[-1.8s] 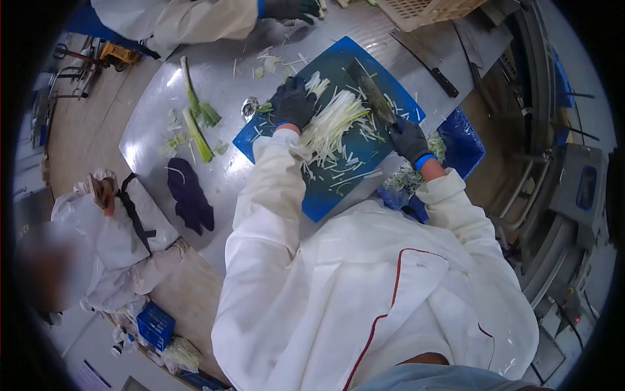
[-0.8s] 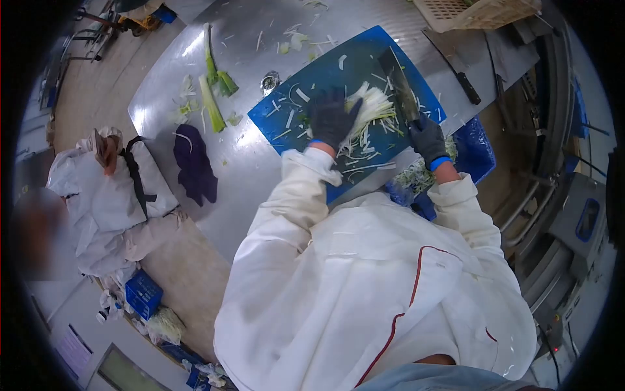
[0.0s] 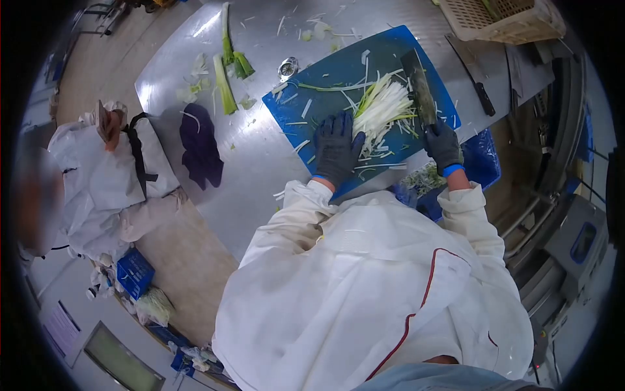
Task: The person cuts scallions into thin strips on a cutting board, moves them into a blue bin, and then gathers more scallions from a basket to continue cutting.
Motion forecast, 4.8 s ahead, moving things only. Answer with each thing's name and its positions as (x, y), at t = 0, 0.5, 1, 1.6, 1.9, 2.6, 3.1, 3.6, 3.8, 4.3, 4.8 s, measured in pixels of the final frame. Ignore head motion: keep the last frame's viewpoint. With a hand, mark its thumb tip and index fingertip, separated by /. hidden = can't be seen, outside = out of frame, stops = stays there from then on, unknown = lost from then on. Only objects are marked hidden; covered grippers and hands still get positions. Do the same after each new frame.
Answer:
steel cleaver with black handle: (421, 92) (420, 92) (421, 95) (422, 95) (421, 95) (421, 94) (423, 95) (430, 94) (434, 94) (424, 95) (404, 113)
large pile of white and green scallion strips: (381, 109) (372, 118) (372, 118) (372, 118) (372, 118) (372, 118) (372, 118) (370, 110) (373, 102) (368, 113) (362, 114)
metal wristwatch: (288, 68) (288, 68) (288, 68) (288, 68) (287, 68) (222, 88) stops
thick pale green scallion piece: (224, 85) (224, 85) (224, 85) (201, 86) (205, 104) stops
short dark green scallion piece: (241, 65) (241, 65) (236, 61) (208, 87) (210, 94) stops
left hand: (361, 135)/(347, 115) (343, 107)/(329, 92) (252, 69)/(246, 61) (212, 96)/(210, 93) (277, 68)/(267, 57) (278, 70)/(271, 69) (314, 67)/(304, 59) (351, 75)/(332, 58) (398, 119)/(380, 74) (397, 131)/(377, 89) (386, 128)/(370, 92)
right hand: (427, 128)/(428, 123) (426, 127)/(427, 127) (426, 130)/(428, 123) (427, 134)/(428, 125) (426, 132)/(426, 122) (427, 129)/(427, 124) (428, 131)/(428, 127) (431, 126)/(430, 126) (432, 126)/(432, 122) (431, 134)/(433, 123) (421, 154)/(424, 147)

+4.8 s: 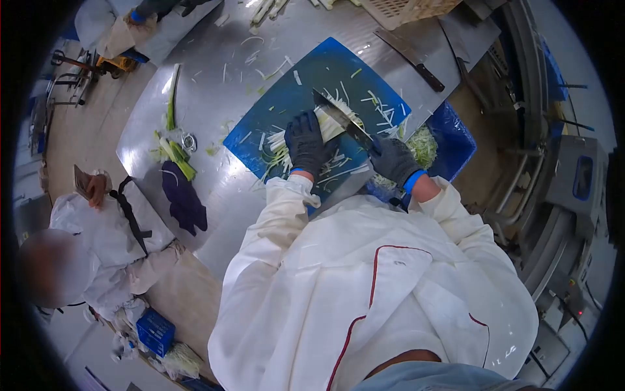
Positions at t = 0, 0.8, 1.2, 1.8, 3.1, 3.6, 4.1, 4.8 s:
steel cleaver with black handle: (344, 119) (336, 121) (332, 128) (321, 130) (296, 146) (356, 91) (359, 101) (429, 132)
large pile of white and green scallion strips: (314, 132) (320, 127) (322, 127) (320, 133) (320, 130) (321, 128) (358, 122) (400, 159)
left hand: (335, 139)/(310, 111) (327, 152)/(294, 118) (325, 150)/(302, 123) (284, 137)/(279, 129) (288, 154)/(282, 145) (310, 167)/(280, 139) (357, 142)/(335, 103) (370, 140)/(359, 111)
right hand: (370, 152)/(373, 144) (361, 155)/(366, 152) (358, 161)/(361, 158) (348, 161)/(353, 157) (322, 179)/(326, 174) (375, 116)/(374, 107) (397, 109)/(388, 98) (449, 161)/(448, 154)

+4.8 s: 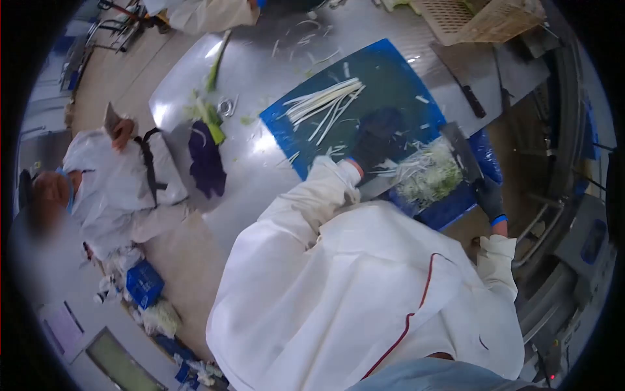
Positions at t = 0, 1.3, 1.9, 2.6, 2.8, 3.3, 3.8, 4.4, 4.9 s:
steel cleaver with black handle: (462, 154) (361, 106) (355, 91) (329, 102) (341, 99) (330, 133) (347, 70) (419, 135) (470, 155)
bundle of white scallion strips: (324, 103) (342, 113) (335, 120) (343, 112) (336, 119) (345, 114) (335, 120) (404, 153) (433, 170)
left hand: (405, 146)/(400, 116) (343, 127)/(342, 112) (338, 131)/(327, 114) (332, 133)/(329, 121) (305, 128)/(302, 121) (322, 142)/(314, 130) (286, 138)/(280, 124) (386, 150)/(394, 129) (400, 196)/(406, 165)
right hand: (474, 188)/(475, 180) (384, 143)/(390, 138) (372, 129)/(377, 127) (350, 135)/(354, 134) (357, 134)/(363, 132) (350, 170)/(354, 165) (377, 110)/(375, 100) (460, 138)/(449, 127) (491, 180)/(491, 168)

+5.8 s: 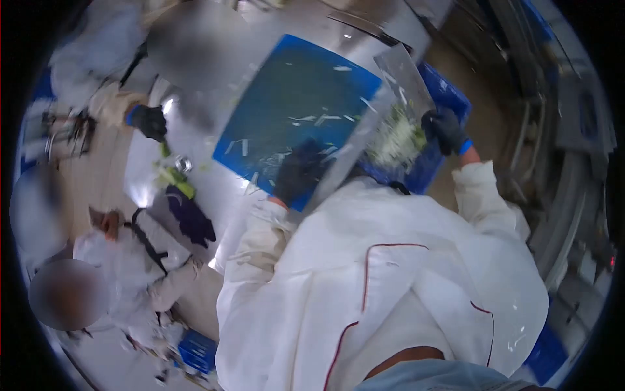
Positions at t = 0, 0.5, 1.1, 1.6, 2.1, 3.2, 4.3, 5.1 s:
steel cleaver with black handle: (407, 84) (328, 82) (326, 82) (324, 83) (312, 77) (278, 125) (256, 141) (273, 92)
bundle of white scallion strips: hidden (227, 143) (227, 143) (260, 114) (273, 129) stops
left hand: (323, 167)/(325, 149) (279, 160)/(270, 145) (279, 159)/(270, 145) (279, 105)/(256, 88) (289, 128)/(269, 113) (278, 148)/(262, 136) (264, 158)/(257, 153) (265, 167)/(249, 154)
right hand: (426, 119)/(425, 118) (339, 105)/(341, 105) (338, 108)/(339, 107) (334, 106)/(335, 105) (331, 106)/(338, 101) (310, 148)/(313, 141) (290, 165)/(292, 160) (310, 100)/(307, 91)

